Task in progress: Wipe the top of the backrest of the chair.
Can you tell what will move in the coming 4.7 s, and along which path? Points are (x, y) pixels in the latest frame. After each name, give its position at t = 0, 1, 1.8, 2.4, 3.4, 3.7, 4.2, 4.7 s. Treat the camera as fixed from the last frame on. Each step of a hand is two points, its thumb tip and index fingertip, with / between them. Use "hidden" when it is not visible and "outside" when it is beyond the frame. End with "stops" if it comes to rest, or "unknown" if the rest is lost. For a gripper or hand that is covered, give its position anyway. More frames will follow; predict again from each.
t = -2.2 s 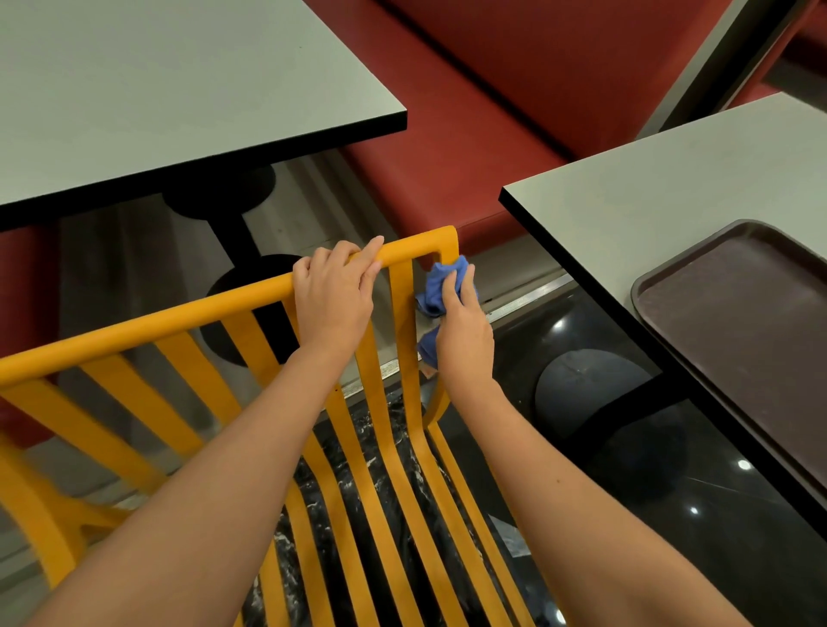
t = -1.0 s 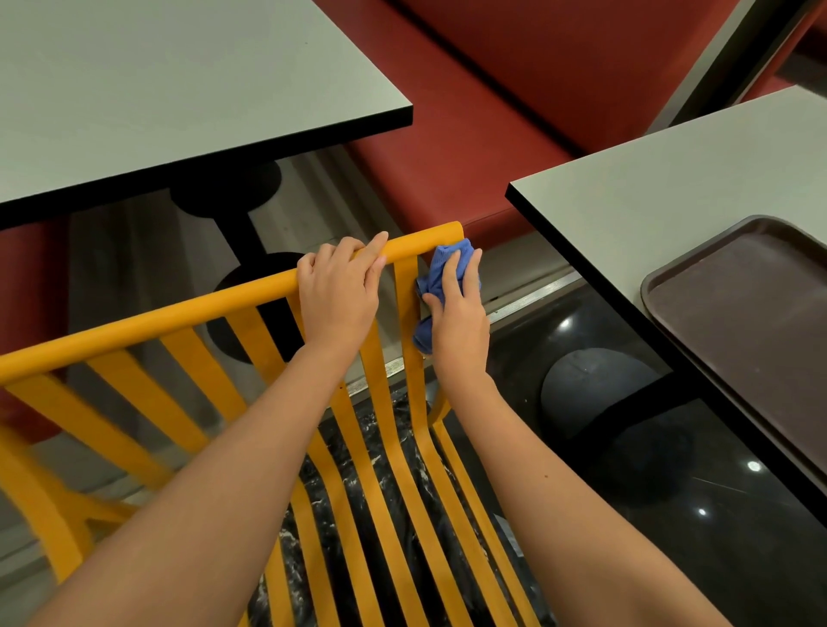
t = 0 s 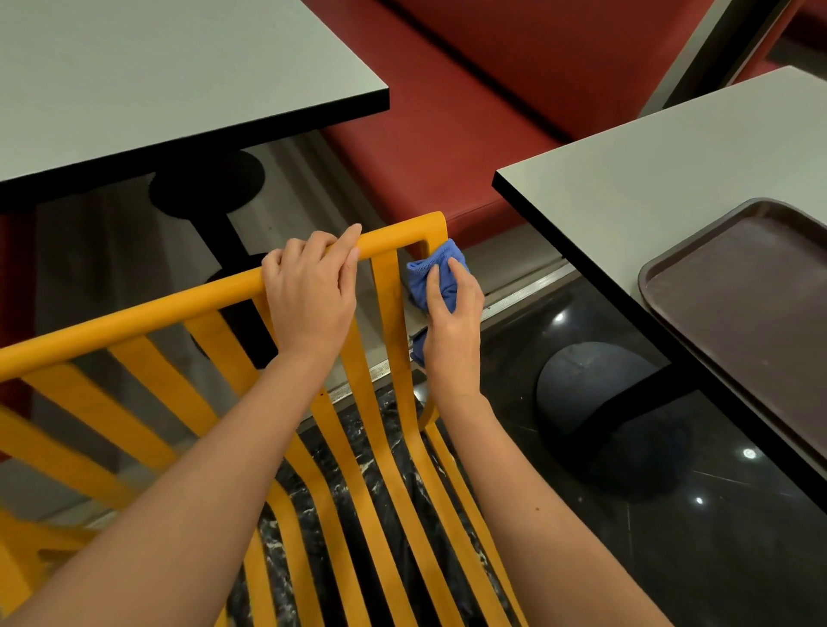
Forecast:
blue cloth: (434, 281) (441, 321) (438, 309) (453, 363) (454, 361) (445, 332) (458, 371) (455, 358)
left hand: (346, 247)/(347, 225) (390, 254)/(392, 217) stops
right hand: (419, 293)/(423, 258) (440, 365)/(444, 299) (442, 347)/(442, 288) (455, 393)/(452, 339) (455, 392)/(454, 337) (437, 373)/(445, 313) (450, 409)/(454, 355) (432, 380)/(451, 339)

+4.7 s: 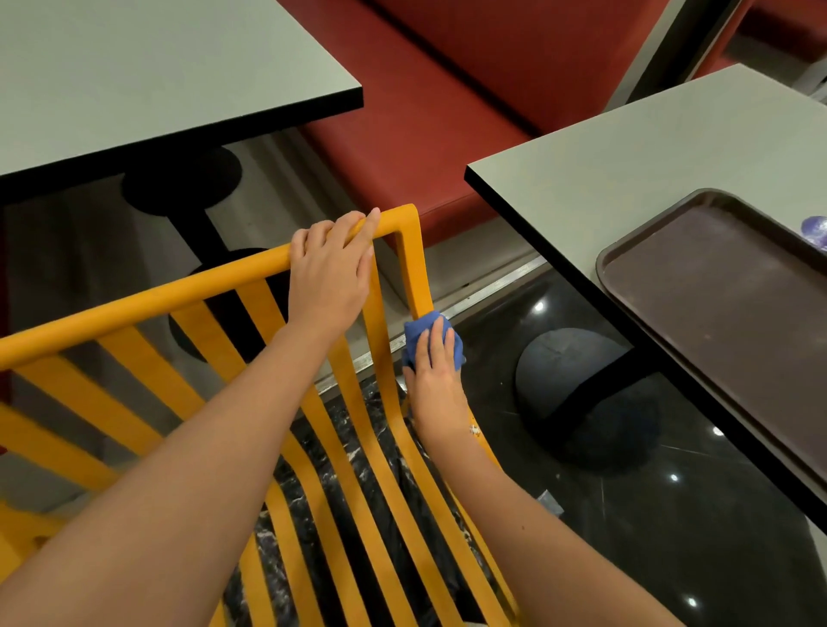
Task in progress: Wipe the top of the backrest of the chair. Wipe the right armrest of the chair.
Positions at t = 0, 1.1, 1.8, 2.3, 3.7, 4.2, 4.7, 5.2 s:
blue cloth: (432, 343) (410, 257) (434, 353) (444, 373) (455, 389) (465, 406) (474, 421) (470, 415)
left hand: (363, 246)/(368, 208) (363, 244)/(368, 209) (363, 246)/(368, 210) (365, 246)/(367, 210) (478, 412)/(455, 372) (478, 425)/(472, 393) (471, 434)/(474, 399) (458, 436)/(471, 406)
right hand: (411, 364)/(428, 325) (392, 290)/(403, 232) (434, 383)/(434, 328) (442, 410)/(442, 348) (513, 490)/(528, 439) (540, 603)/(576, 542) (554, 593)/(575, 544) (556, 594)/(573, 544)

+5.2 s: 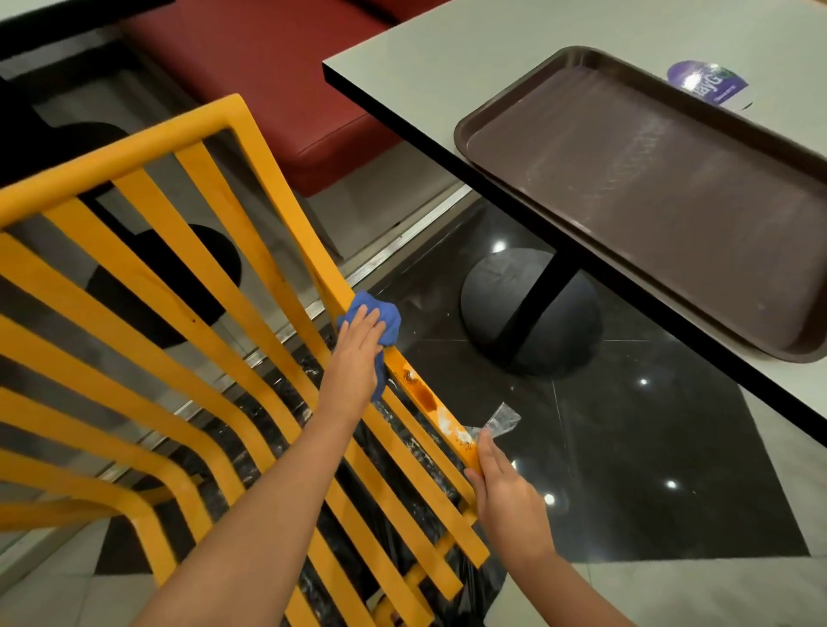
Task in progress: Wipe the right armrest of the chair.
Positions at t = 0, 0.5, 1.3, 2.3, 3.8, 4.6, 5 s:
blue cloth: (375, 324) (383, 337) (389, 346) (355, 299) (397, 355) (418, 383) (422, 390)
left hand: (366, 348)/(374, 315) (384, 355)/(385, 324) (385, 357)/(389, 324) (346, 311)/(357, 284) (385, 369)/(399, 335) (406, 389)/(419, 358) (407, 397)/(424, 363)
right hand: (466, 462)/(481, 416) (466, 461)/(481, 415) (472, 471)/(482, 423) (485, 471)/(477, 418) (485, 482)/(488, 421) stops

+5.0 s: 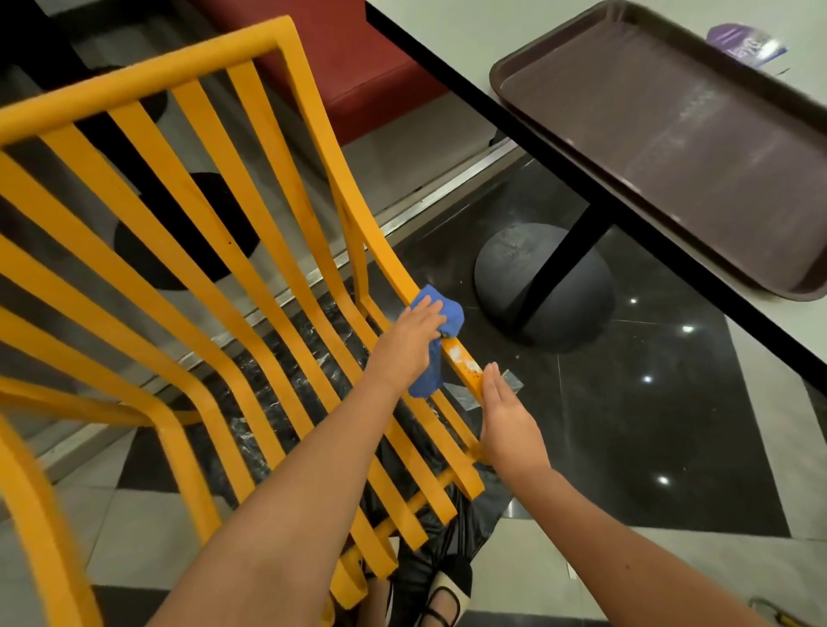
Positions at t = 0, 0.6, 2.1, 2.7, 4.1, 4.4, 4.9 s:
blue cloth: (437, 323) (435, 311) (454, 361) (445, 352) (456, 366) (477, 398) (476, 394)
left hand: (422, 328)/(440, 299) (428, 324)/(435, 298) (457, 323)/(465, 320) (441, 311)/(454, 298) (443, 312)/(446, 292) stops
right hand: (493, 411)/(494, 354) (492, 411)/(509, 362) (484, 376)/(502, 341) (440, 379)/(447, 322) (455, 396)/(467, 336) (479, 436)/(490, 369) (482, 467)/(483, 389)

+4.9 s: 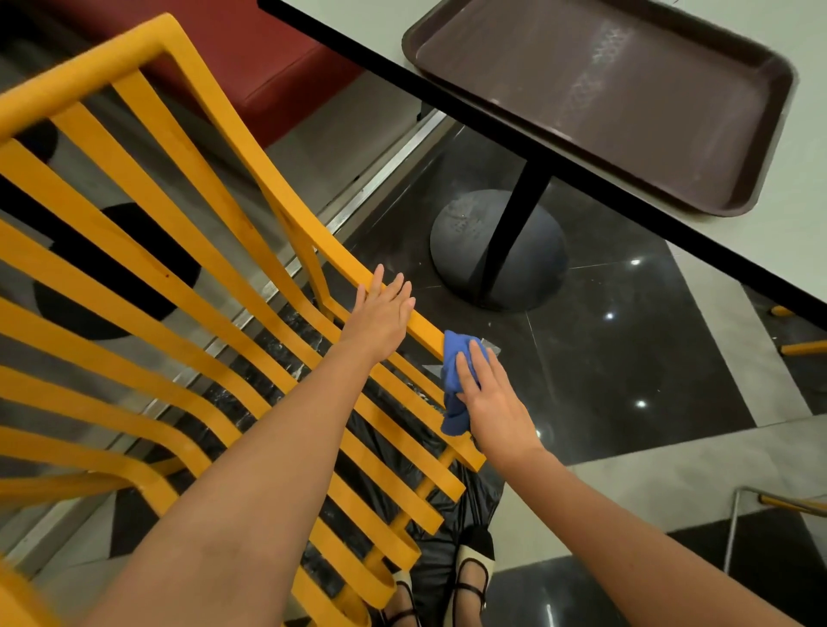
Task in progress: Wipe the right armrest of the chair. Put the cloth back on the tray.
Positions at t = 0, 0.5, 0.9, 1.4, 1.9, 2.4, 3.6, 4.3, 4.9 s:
blue cloth: (459, 371) (451, 362) (433, 346) (473, 389) (459, 370) (436, 352) (395, 334) (383, 144) (335, 105)
left hand: (409, 298)/(407, 277) (408, 296)/(407, 277) (407, 296)/(406, 277) (408, 296)/(407, 277) (408, 295)/(407, 278) (405, 292)/(405, 275) (374, 281)/(399, 294) (282, 62)/(314, 68) outside
right hand: (480, 440)/(465, 365) (466, 397)/(455, 335) (439, 381)/(438, 317) (484, 438)/(481, 367) (467, 400)/(463, 338) (449, 388)/(440, 323) (390, 286)/(415, 236) (426, 85)/(419, 74) (374, 128)/(365, 153)

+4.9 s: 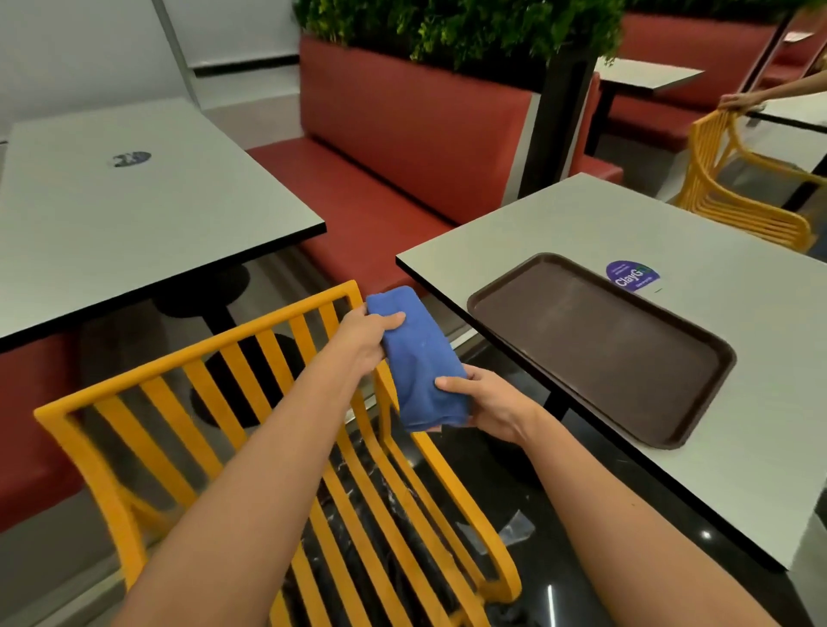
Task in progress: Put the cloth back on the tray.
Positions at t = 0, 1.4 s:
blue cloth: (417, 362) (572, 344)
left hand: (406, 317)/(399, 306) (544, 308)/(538, 301)
right hand: (428, 382)/(427, 379) (604, 352)/(602, 326)

